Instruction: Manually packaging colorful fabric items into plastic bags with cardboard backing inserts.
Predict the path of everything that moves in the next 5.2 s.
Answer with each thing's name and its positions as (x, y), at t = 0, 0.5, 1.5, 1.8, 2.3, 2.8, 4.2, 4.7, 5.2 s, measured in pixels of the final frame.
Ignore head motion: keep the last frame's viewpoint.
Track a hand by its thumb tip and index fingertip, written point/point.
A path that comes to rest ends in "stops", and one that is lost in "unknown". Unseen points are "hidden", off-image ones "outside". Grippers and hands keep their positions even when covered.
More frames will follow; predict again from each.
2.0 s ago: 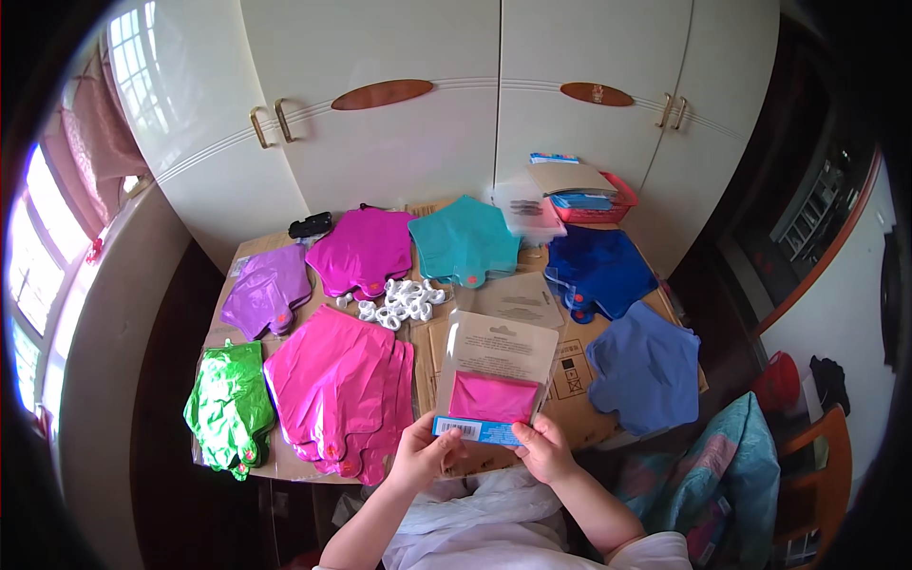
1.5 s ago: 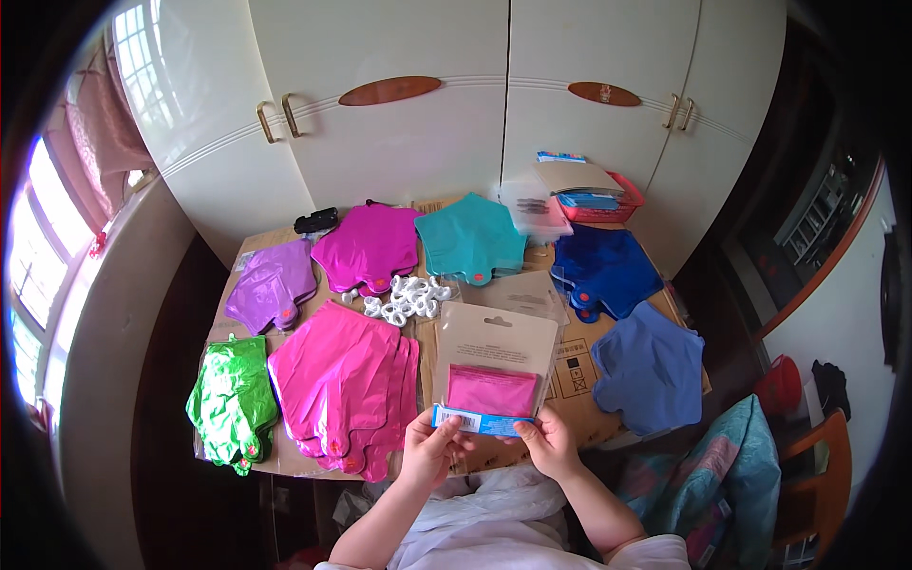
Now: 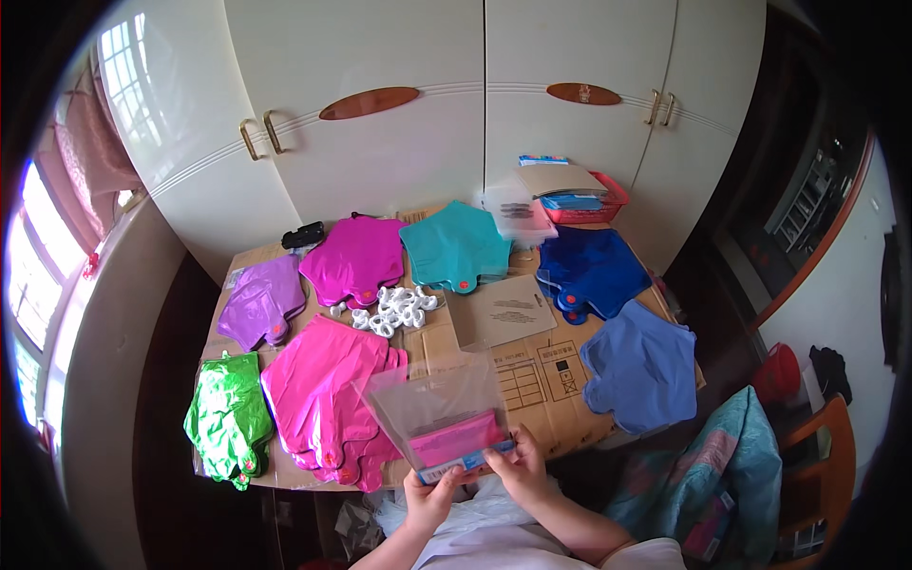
clear packet with cardboard insert and folded pink balloons: (442, 420) (446, 427) (453, 403) (460, 409) (468, 436) (463, 435) (502, 396) stops
bundle of clear plastic straws: hidden hidden hidden hidden hidden hidden hidden (603, 192) (624, 192)
left hand: (455, 469)/(453, 454) (451, 473)/(453, 463) (446, 452)/(451, 450) (442, 459)/(442, 445) (424, 474)/(428, 460) (420, 468)/(423, 457) (488, 468)/(500, 444) (489, 465)/(497, 442) (485, 459)/(495, 441)
right hand: (486, 452)/(492, 440) (501, 448)/(485, 443) (489, 457)/(482, 456) (497, 463)/(492, 451) (526, 408)/(520, 407) (528, 415)/(520, 407) (598, 213)/(590, 195) (619, 194)/(617, 187) (651, 188)/(651, 187)

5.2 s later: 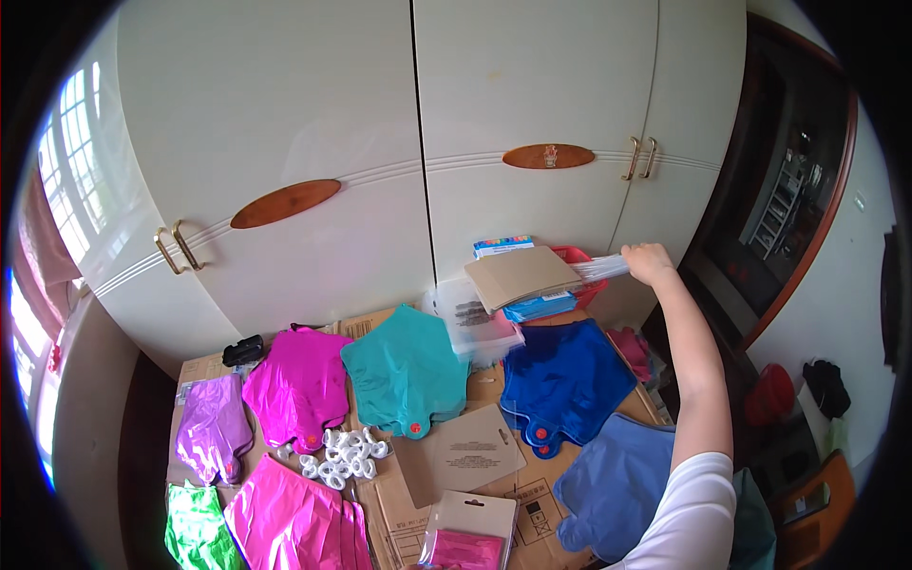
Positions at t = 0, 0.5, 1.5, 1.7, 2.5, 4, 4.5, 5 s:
bundle of clear plastic straws: (601, 266) (625, 270) (530, 384) (426, 430) (374, 410) (384, 446) (365, 473) (365, 473)
single clear plastic straw: hidden hidden hidden hidden hidden hidden (304, 397) outside
right hand: (634, 258)/(633, 256) (652, 291)/(658, 280) (554, 401)/(555, 381) (474, 443)/(474, 423) (391, 370)/(392, 366) (375, 382)/(388, 368) (326, 405)/(331, 396) outside

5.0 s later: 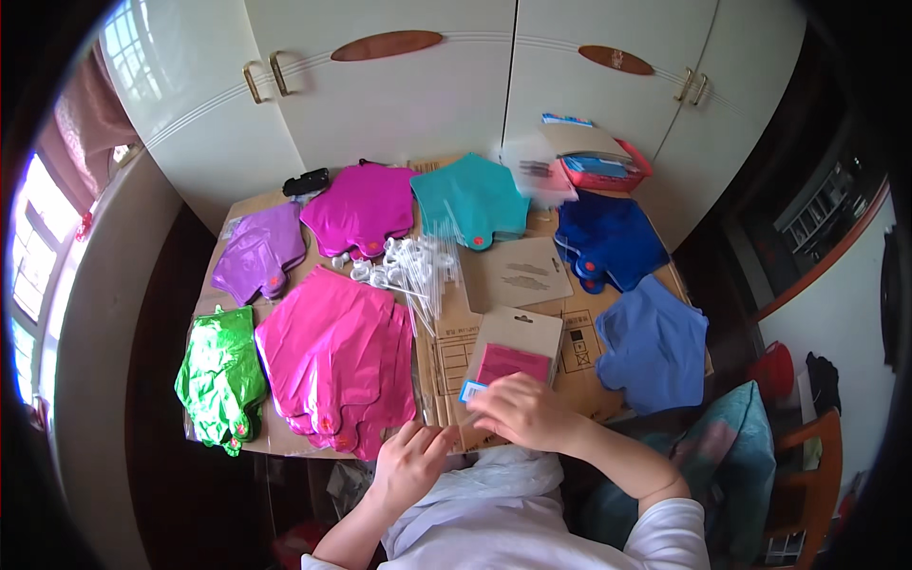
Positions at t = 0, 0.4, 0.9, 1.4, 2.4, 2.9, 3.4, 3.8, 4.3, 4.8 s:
clear packet with cardboard insert and folded pink balloons: (513, 356) (513, 356) (508, 363) (509, 366) (500, 368) (495, 365) (492, 373) (491, 372) (493, 371) (506, 386)
single clear plastic straw: (465, 423) (473, 428) (465, 399) (472, 374) hidden hidden hidden hidden hidden hidden
left hand: (447, 442)/(453, 430) (448, 465)/(457, 450) (459, 439)/(459, 429) (461, 426)/(455, 418) (529, 438)/(527, 433) (484, 465)/(483, 459) (442, 456)/(461, 446) (458, 439)/(457, 435) (463, 416)/(438, 404) (468, 430)/(460, 416)
right hand: (481, 425)/(479, 404) (498, 410)/(499, 390) (496, 423)/(498, 401) (501, 421)/(511, 379) (521, 402)/(505, 378) (520, 403)/(508, 384) (523, 455)/(523, 415) (517, 440)/(526, 414) (515, 417)/(535, 375) (525, 433)/(522, 423)

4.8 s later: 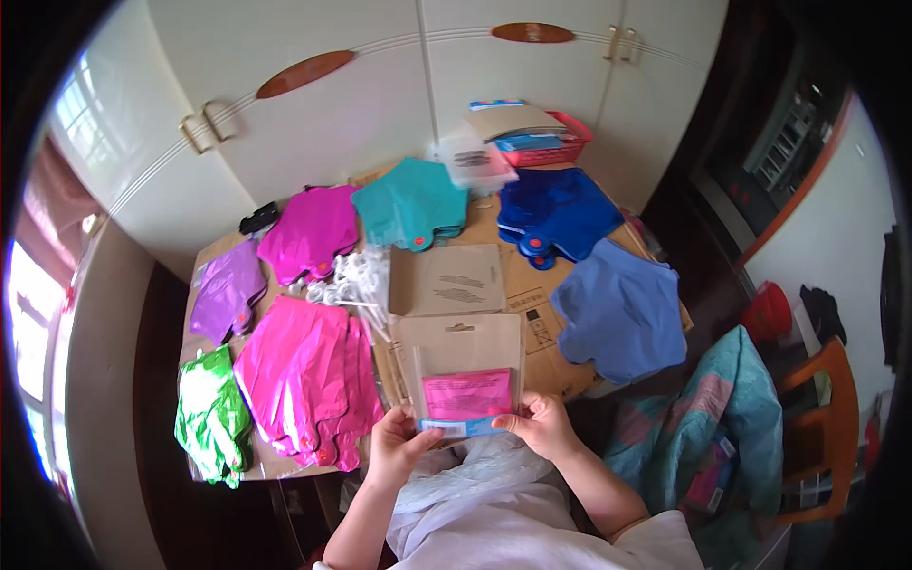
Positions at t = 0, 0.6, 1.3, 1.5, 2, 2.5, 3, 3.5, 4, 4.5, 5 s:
clear packet with cardboard insert and folded pink balloons: (465, 378) (726, 453) hidden hidden hidden hidden hidden hidden hidden hidden hidden
pink star foil balloon: (296, 370) (296, 370) (296, 370) (296, 370) (296, 370) (296, 370) (296, 370) (296, 370) (295, 369) (295, 362) (461, 104)
left hand: (436, 428)/(425, 415) (449, 426)/(470, 423) (401, 494)/(407, 488) (374, 496)/(384, 497) (348, 509)/(344, 509) (341, 505)/(338, 501) (365, 495)/(360, 488) (336, 498)/(329, 500) (274, 460)/(265, 455) (318, 415)/(287, 372) (321, 423)/(289, 370)
right hand: (492, 421)/(489, 411) (708, 448)/(708, 421) (682, 424)/(692, 414) (700, 398)/(720, 377) outside (378, 373)/(367, 326) (448, 317)/(437, 290) (301, 418)/(296, 390) (282, 422)/(288, 415) (295, 348)/(292, 345) (560, 121)/(564, 106)

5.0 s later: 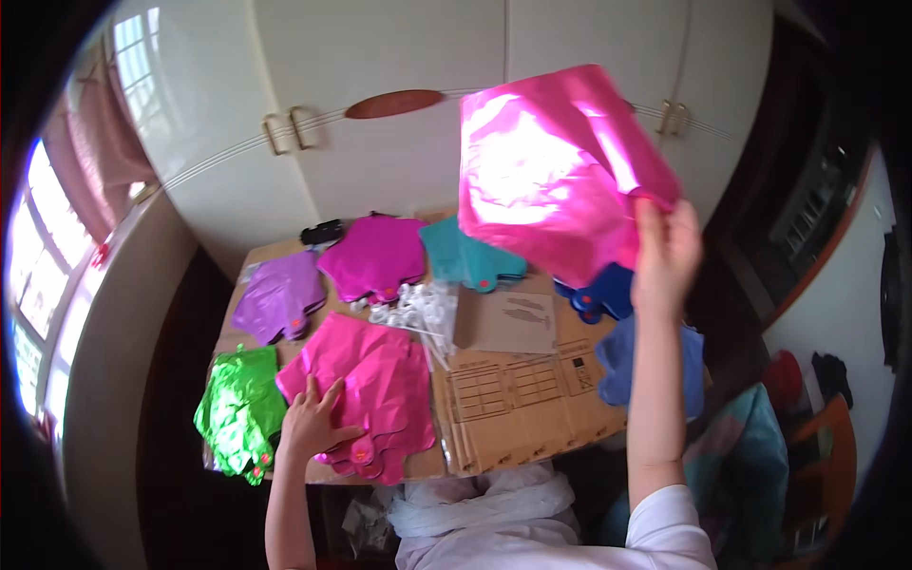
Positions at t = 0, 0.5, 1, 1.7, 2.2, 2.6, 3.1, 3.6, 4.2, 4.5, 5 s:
pink star foil balloon: (559, 171) (681, 355) (661, 363) (668, 359) (540, 381) (512, 393) stops
light blue star foil balloon: (638, 366) (638, 366) (638, 366) (638, 366) (638, 366) (638, 366) (638, 366) (678, 342) (749, 358) (758, 234) (607, 245)
left hand: (363, 435)/(339, 379) (427, 390)/(423, 350) (564, 379)/(564, 355) (592, 367)/(611, 339) (500, 392)/(509, 350) (499, 436)/(508, 399) (586, 366)/(599, 339) (596, 370)/(612, 348) (609, 379)/(612, 366) (602, 378)/(603, 364) (545, 308)/(541, 302)
right hand: (642, 204)/(645, 191) (626, 353)/(628, 355) (609, 360)/(613, 365) (617, 362)/(621, 354) (501, 463)/(503, 460) (598, 369)/(610, 357) (610, 355)/(617, 357) (614, 353)/(620, 356) (771, 373)/(771, 373) (703, 249)/(697, 243) (567, 294)/(571, 292)

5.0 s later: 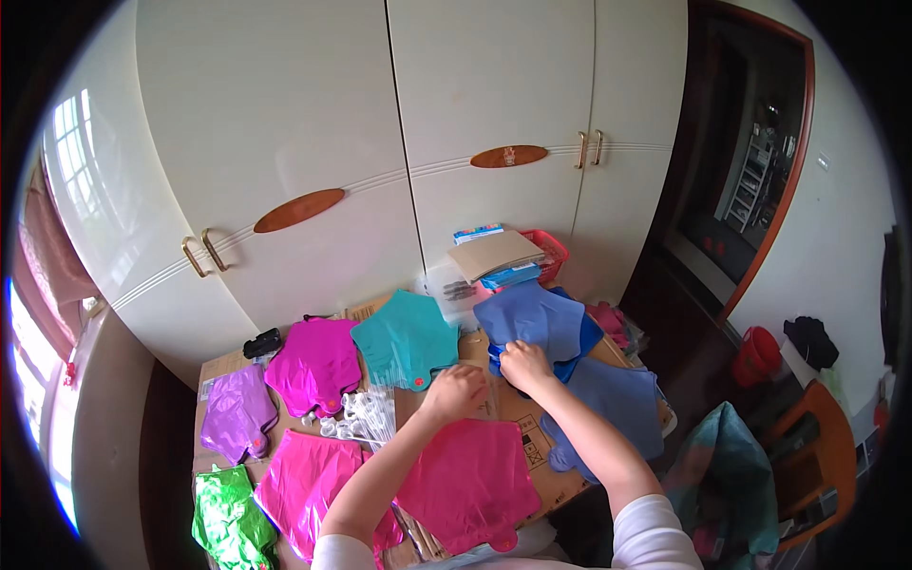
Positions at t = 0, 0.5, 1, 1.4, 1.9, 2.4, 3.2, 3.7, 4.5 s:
light blue star foil balloon: (532, 322) (553, 316) (577, 317) (628, 301) (434, 295) (385, 309) (379, 334) (386, 334) (368, 333)
dark blue star foil balloon: (573, 342) (524, 326) (537, 326) (615, 309) (371, 305) (343, 332) (355, 365) (363, 366) (399, 342)
teal star foil balloon: (406, 338) (406, 338) (406, 338) (406, 338) (406, 338) (406, 338) (406, 338) (400, 366) (443, 345)
left hand: (484, 390)/(480, 383) (501, 369)/(502, 348) (507, 375)/(519, 359) (511, 374)/(523, 356) (386, 379)/(390, 370) (411, 365)/(403, 346) (397, 390)/(405, 388) (366, 392)/(362, 394) (364, 391)/(378, 384)
right hand: (507, 364)/(511, 361) (514, 339)/(518, 344) (537, 330)/(539, 334) (652, 282)/(651, 280) (410, 328)/(409, 330) (416, 331)/(412, 334) (421, 365)/(417, 366) (414, 370)/(413, 370) (391, 380)/(393, 374)

